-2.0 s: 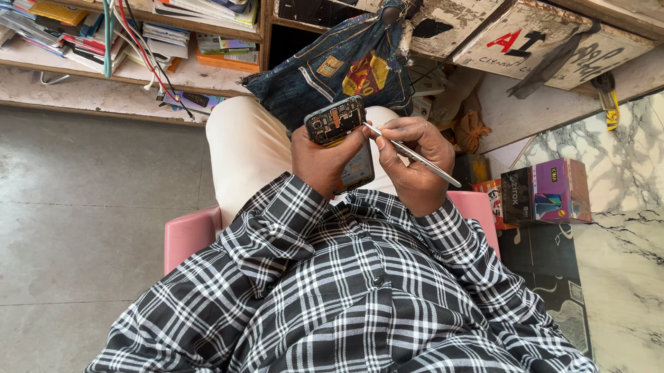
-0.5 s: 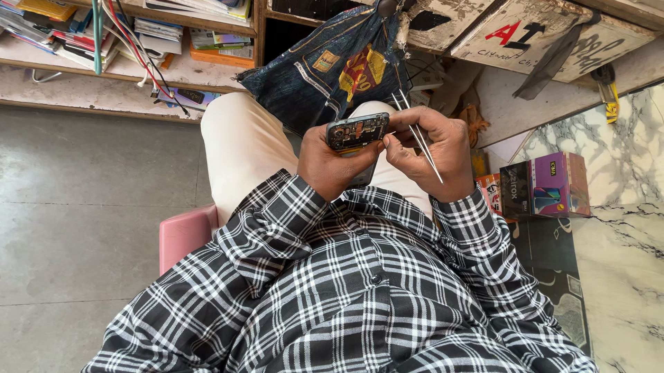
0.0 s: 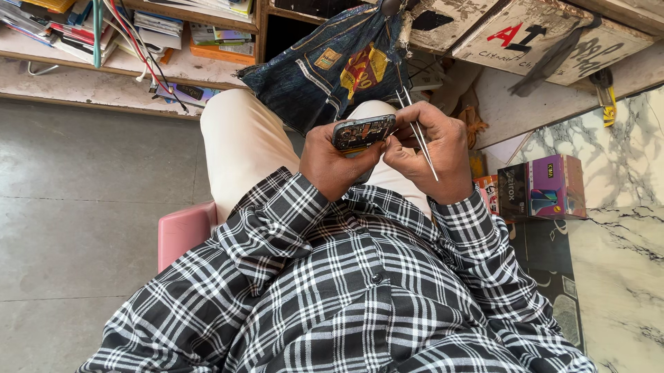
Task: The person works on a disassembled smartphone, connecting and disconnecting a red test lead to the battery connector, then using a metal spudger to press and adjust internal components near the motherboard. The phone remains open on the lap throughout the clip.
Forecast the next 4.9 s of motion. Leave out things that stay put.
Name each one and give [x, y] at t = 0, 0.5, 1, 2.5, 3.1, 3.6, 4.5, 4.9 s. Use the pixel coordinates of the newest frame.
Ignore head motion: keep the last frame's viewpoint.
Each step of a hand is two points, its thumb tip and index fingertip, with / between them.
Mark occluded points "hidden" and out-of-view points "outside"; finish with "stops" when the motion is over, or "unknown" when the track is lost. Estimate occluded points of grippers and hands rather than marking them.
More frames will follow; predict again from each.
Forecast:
left hand: [385, 147]/[382, 132] [385, 148]/[383, 133] [386, 150]/[384, 137] [379, 144]/[376, 131] [382, 150]/[381, 130] [387, 152]/[387, 134] [374, 132]/[379, 126] [377, 136]/[383, 133]
right hand: [388, 139]/[393, 124] [387, 140]/[394, 121] [389, 142]/[402, 131] [384, 141]/[384, 130] [388, 145]/[382, 142] [390, 143]/[392, 137] [382, 138]/[384, 127] [391, 134]/[387, 136]

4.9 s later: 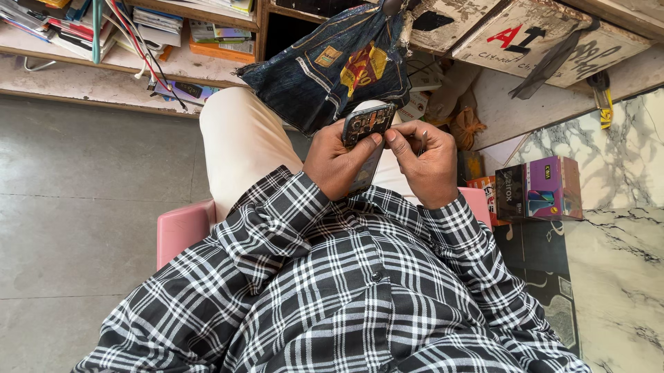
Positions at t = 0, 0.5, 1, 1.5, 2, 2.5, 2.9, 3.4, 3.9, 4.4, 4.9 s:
disassembled smartphone: [364, 144] [361, 150] [363, 155] [363, 154] [364, 153] [367, 143] [372, 144] [363, 154] [360, 156] [347, 145] [339, 147]
left hand: [377, 136]/[382, 133] [374, 134]/[381, 133] [376, 137]/[382, 134] [377, 137]/[383, 133] [380, 136]/[384, 134] [382, 142]/[385, 130] [384, 149]/[387, 134] [378, 138]/[383, 133] [373, 134]/[378, 133] [353, 117]/[363, 112] [340, 111]/[349, 109]
right hand: [390, 134]/[387, 136] [389, 134]/[384, 134] [391, 135]/[386, 132] [392, 136]/[389, 135] [393, 136]/[389, 133] [397, 137]/[393, 129] [399, 142]/[398, 138] [393, 136]/[389, 133] [386, 135]/[384, 128] [381, 144]/[375, 132] [372, 159]/[366, 132]

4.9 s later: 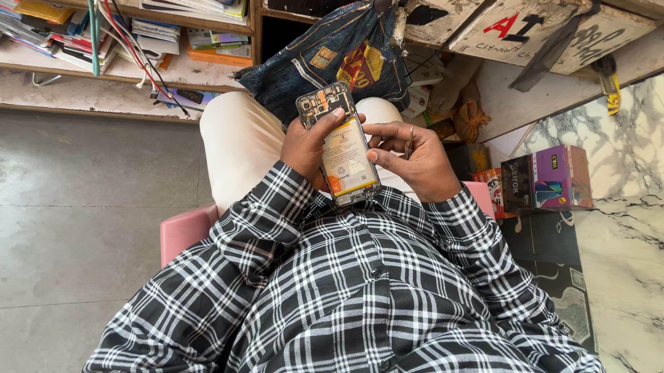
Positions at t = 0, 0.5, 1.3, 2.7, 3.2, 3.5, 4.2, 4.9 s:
disassembled smartphone: [339, 146] [340, 155] [346, 159] [345, 161] [342, 162] [338, 161] [333, 165] [343, 162]
metal tweezers: hidden hidden [422, 148] [418, 155] [417, 158] [415, 165] [434, 176] [436, 174]
left hand: [338, 110]/[348, 108] [361, 136]/[357, 125] [359, 135]/[361, 117] [360, 140]/[364, 122] [358, 135]/[362, 121] [353, 135]/[357, 120] [356, 157]/[359, 136] [361, 153]/[365, 142]
right hand: [372, 157]/[366, 130] [412, 123]/[388, 128] [389, 139]/[391, 126] [381, 143]/[383, 136] [378, 145]/[380, 138] [375, 151]/[377, 143] [401, 157]/[398, 143] [417, 154]/[396, 141]

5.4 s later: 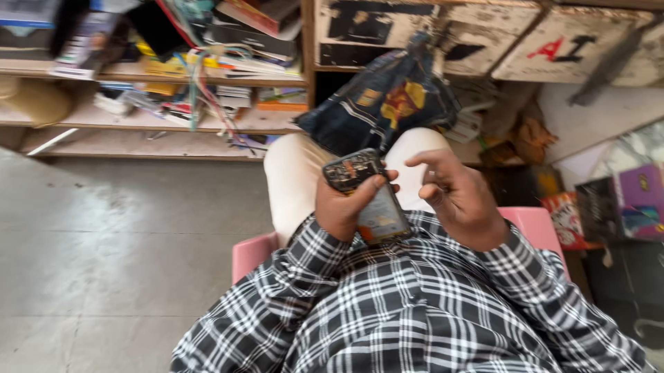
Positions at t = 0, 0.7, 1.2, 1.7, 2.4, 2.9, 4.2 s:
metal tweezers: hidden hidden hidden [438, 178] [441, 185] [443, 191] [434, 195]
left hand: [380, 179]/[384, 166] [382, 183]/[385, 168] [385, 178]/[387, 167] [388, 185]/[387, 171] [392, 185]/[392, 177] [397, 187]/[392, 177] [400, 191]/[398, 184]
right hand: [421, 184]/[412, 167] [402, 188]/[400, 180] [401, 193]/[405, 185] [404, 187]/[407, 186] [405, 189]/[408, 188] [409, 193]/[412, 189] [409, 198]/[412, 196]

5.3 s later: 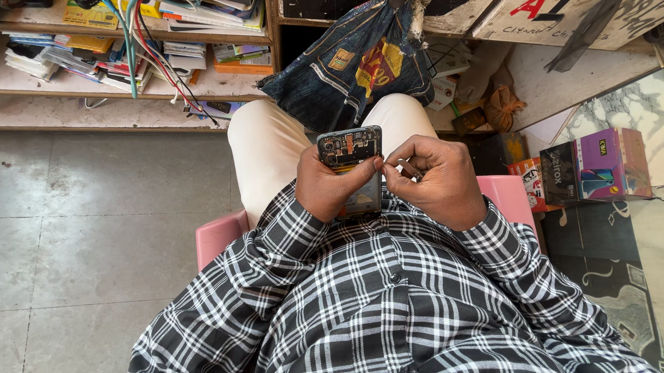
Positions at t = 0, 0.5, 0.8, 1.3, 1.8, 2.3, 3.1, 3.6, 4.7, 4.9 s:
disassembled smartphone: [354, 172] [347, 170] [348, 168] [354, 165] [359, 167] [361, 167] [362, 169] [355, 161] [354, 134] [357, 130]
metal tweezers: [411, 169] [406, 174] hidden hidden hidden hidden hidden hidden [399, 130] [398, 129]
left hand: [377, 164]/[377, 157] [368, 163]/[372, 153] [371, 166]/[374, 154] [379, 173]/[377, 162] [386, 177]/[381, 164] [386, 180]/[382, 167] [386, 178]/[382, 165] [378, 167]/[374, 157] [354, 138]/[352, 135] [354, 138]/[355, 136]
right hand: [387, 170]/[391, 167] [379, 174]/[383, 165] [396, 159]/[386, 144] [394, 172]/[397, 165] [396, 175]/[397, 166] [397, 175]/[397, 165] [395, 173]/[402, 168] [388, 164]/[394, 163] [367, 140]/[368, 140] [369, 139]/[371, 140]

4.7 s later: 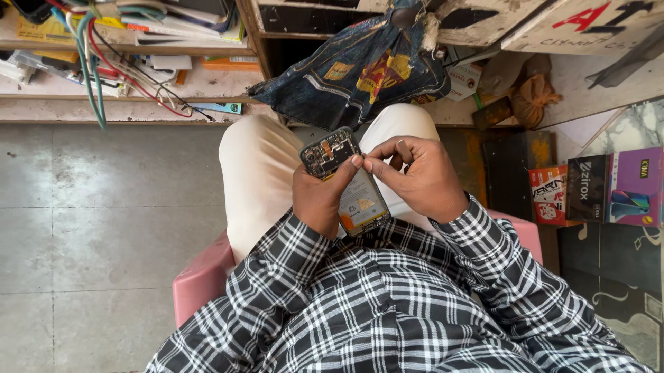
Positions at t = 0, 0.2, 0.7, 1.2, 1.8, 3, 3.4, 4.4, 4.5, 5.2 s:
disassembled smartphone: [345, 182] [350, 174] [364, 88] outside outside stops
metal tweezers: [404, 152] [403, 149] [435, 128] outside outside hidden outside hidden hidden hidden
left hand: [353, 161]/[351, 154] [353, 159]/[355, 154] [357, 78]/[357, 73] outside [370, 71]/[369, 86] [335, 155]/[329, 161] [316, 89]/[314, 83] outside outside outside
right hand: [368, 163]/[369, 161] [370, 161]/[373, 160] [402, 142]/[405, 137] outside outside outside outside outside outside outside

